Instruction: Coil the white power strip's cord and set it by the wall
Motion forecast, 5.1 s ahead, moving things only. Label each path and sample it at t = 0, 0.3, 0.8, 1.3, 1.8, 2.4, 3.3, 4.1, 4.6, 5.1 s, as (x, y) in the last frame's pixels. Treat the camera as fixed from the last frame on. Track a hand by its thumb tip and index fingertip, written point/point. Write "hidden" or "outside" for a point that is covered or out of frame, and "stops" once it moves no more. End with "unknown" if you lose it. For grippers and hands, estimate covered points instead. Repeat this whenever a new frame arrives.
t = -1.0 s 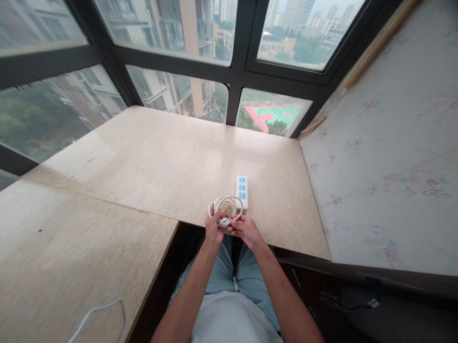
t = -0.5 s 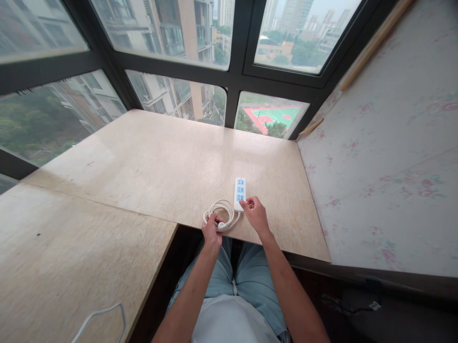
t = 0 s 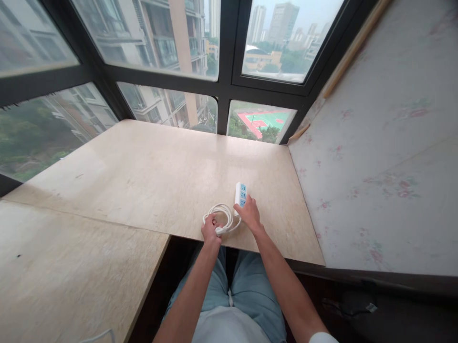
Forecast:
white power strip with coiled cord: (241, 197) (273, 196) (298, 193) (297, 182) (297, 184) stops
left hand: (216, 213)/(211, 221) (248, 205)/(244, 209) (280, 196)/(278, 197) (282, 186)/(279, 187) (278, 187)/(276, 179) (278, 193)/(280, 187) (233, 203)/(235, 202) (247, 217)/(248, 218) stops
right hand: (237, 204)/(245, 198) (269, 203)/(276, 199) (295, 199)/(300, 198) (294, 186)/(295, 183) (290, 189)/(286, 185) (285, 206)/(288, 196) (254, 215)/(256, 209) (252, 217)/(255, 211) stops

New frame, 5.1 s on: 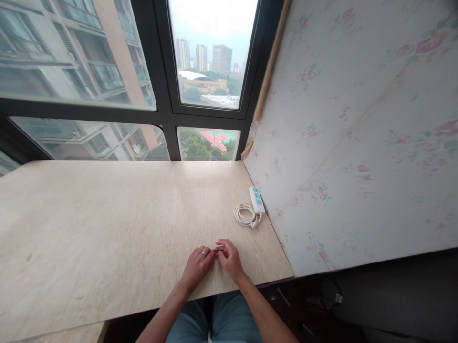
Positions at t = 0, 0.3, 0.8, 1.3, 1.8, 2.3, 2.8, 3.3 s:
left hand: (212, 256)/(216, 255) (209, 254)/(211, 257) (205, 249)/(208, 253) stops

